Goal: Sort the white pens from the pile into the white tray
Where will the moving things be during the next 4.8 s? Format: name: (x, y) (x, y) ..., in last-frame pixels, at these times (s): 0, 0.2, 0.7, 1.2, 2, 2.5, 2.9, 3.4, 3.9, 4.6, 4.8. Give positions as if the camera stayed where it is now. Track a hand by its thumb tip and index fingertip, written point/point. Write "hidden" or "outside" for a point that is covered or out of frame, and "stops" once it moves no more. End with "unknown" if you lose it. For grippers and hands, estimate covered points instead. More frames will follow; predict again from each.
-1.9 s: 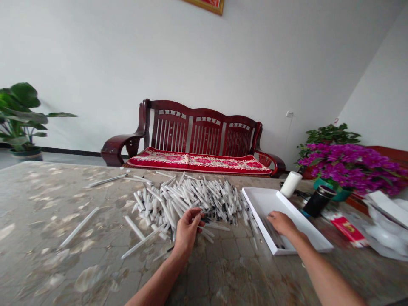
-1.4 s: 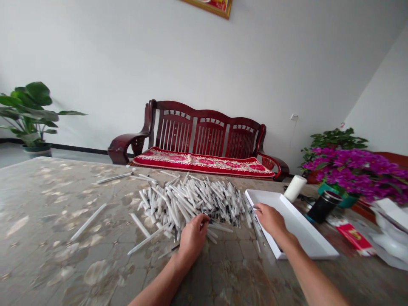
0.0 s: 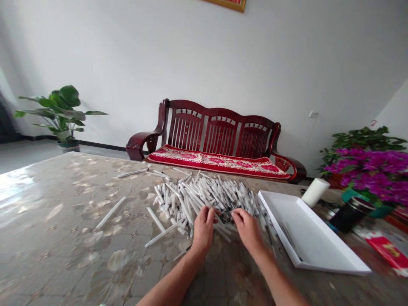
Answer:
white pen: (209, 211) (209, 210) (211, 209) (205, 208) (215, 211) (217, 211) (217, 212) (218, 212) (219, 214) stops
left hand: (213, 208)/(217, 214) (214, 209)/(216, 211) (212, 211)/(215, 208) (206, 209)/(209, 205) (216, 217)/(221, 213) (217, 214)/(219, 210) (215, 214)/(219, 209) (217, 215)/(219, 213) stops
right hand: (233, 214)/(229, 215) (236, 211)/(237, 210) (246, 210)/(243, 213) (252, 216)/(256, 222) (249, 217)/(254, 224) (233, 221)/(229, 219) (235, 222)/(231, 221) (234, 211)/(235, 211) (234, 214)/(233, 213) (234, 217)/(231, 215) (234, 218)/(229, 214)

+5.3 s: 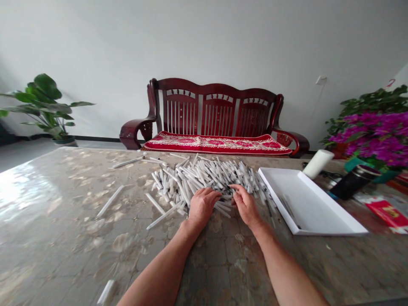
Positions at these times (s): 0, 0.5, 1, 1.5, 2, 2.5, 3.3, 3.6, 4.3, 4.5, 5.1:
white pen: (220, 196) (219, 196) (220, 194) (219, 192) (220, 192) (220, 193) (217, 197) (211, 191) (211, 189) stops
left hand: (218, 197)/(221, 196) (218, 196)/(221, 196) (217, 196)/(221, 195) (217, 185)/(217, 189) (217, 187)/(217, 190) (218, 186)/(218, 190) (217, 185)/(218, 191) (214, 184)/(211, 187) stops
right hand: (234, 193)/(229, 187) (234, 193)/(229, 187) (231, 195)/(231, 199) (231, 195)/(229, 198) (231, 191)/(231, 202) (232, 189)/(232, 203) (242, 191)/(240, 190) (252, 194)/(244, 191) (243, 196)/(241, 195) (242, 197)/(241, 196) (243, 192)/(237, 189)

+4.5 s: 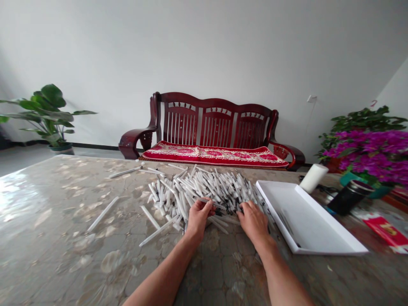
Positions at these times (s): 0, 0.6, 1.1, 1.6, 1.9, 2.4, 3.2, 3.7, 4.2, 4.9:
white pen: (208, 202) (208, 201) (213, 202) (215, 203) (216, 205) (217, 205) (216, 204) (268, 192) (293, 217) hidden
left hand: (214, 200)/(211, 201) (212, 198)/(209, 200) (212, 199)/(210, 201) (214, 199)/(211, 201) (214, 200)/(211, 202) (215, 202)/(212, 203) (215, 201)/(213, 205) (227, 215)/(222, 214) (211, 201)/(209, 202) (205, 199)/(204, 200)
right hand: (241, 211)/(239, 210) (241, 206)/(235, 203) (235, 207)/(230, 205) (234, 207)/(230, 204) (234, 206)/(231, 203) (234, 206)/(230, 205) (225, 205)/(224, 201) (272, 187)/(269, 186) (289, 210)/(289, 212) (259, 203)/(255, 200)

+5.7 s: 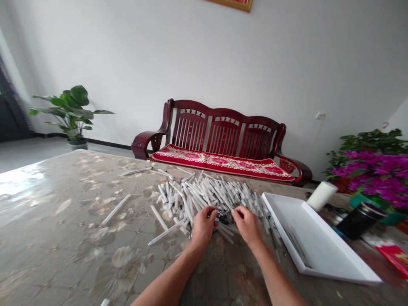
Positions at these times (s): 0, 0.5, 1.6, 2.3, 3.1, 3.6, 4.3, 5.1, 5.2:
white pen: (211, 212) (217, 212) (206, 207) (216, 211) (210, 208) (218, 210) stops
left hand: (218, 210)/(219, 211) (225, 211)/(223, 213) (206, 199)/(205, 205) (222, 207)/(219, 211) (215, 203)/(213, 208) (218, 203)/(215, 208) (219, 203)/(216, 209) (223, 208)/(221, 211) (224, 208)/(221, 212)
right hand: (232, 210)/(231, 216) (231, 217)/(228, 218) (240, 217)/(234, 215) (235, 217)/(231, 206) (229, 221)/(224, 222) (237, 211)/(234, 211) (234, 214)/(232, 210) stops

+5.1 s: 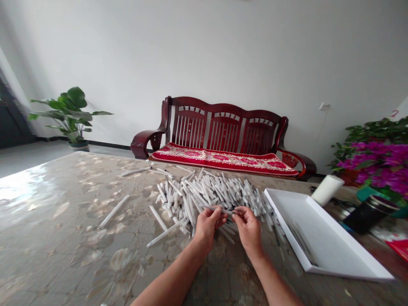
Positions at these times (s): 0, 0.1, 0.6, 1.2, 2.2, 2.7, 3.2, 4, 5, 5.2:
white pen: (221, 211) (221, 211) (221, 212) (222, 213) (227, 228) (207, 203) (207, 205) (209, 206) (222, 209) (222, 210)
left hand: (224, 206)/(221, 209) (224, 207)/(222, 210) (224, 207)/(222, 213) (226, 209)/(224, 214) (232, 217)/(231, 227) (213, 201)/(211, 205) (215, 201)/(212, 206) (217, 201)/(215, 207) stops
right hand: (234, 214)/(235, 210) (235, 214)/(233, 209) (237, 213)/(230, 209) (237, 213)/(237, 227) (247, 207)/(240, 217) (244, 213)/(243, 211) (248, 218)/(246, 218) (247, 216)/(245, 216) (238, 215)/(234, 211) (237, 216)/(232, 211)

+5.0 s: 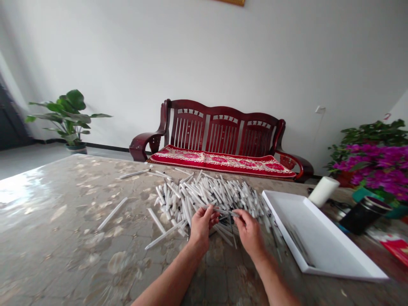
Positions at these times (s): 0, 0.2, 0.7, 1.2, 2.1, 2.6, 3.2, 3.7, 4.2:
white pen: (220, 212) (220, 213) (221, 214) (221, 213) (298, 221) (301, 237) hidden hidden hidden
thin pen refill: hidden hidden hidden hidden hidden hidden (236, 238) (230, 231) (232, 222)
left hand: (215, 205)/(213, 211) (217, 205)/(215, 210) (221, 209)/(218, 211) (220, 210)/(218, 211) (229, 221)/(226, 221) (227, 219)/(223, 219) (213, 211)/(213, 210) (212, 215)/(214, 213) (224, 223)/(226, 229)
right hand: (236, 217)/(232, 213) (235, 218)/(230, 213) (231, 219)/(228, 217) (231, 219)/(229, 217) (298, 197)/(293, 201) (298, 229)/(296, 233) (246, 225)/(240, 221) (234, 234)/(230, 229) (236, 224)/(232, 225)

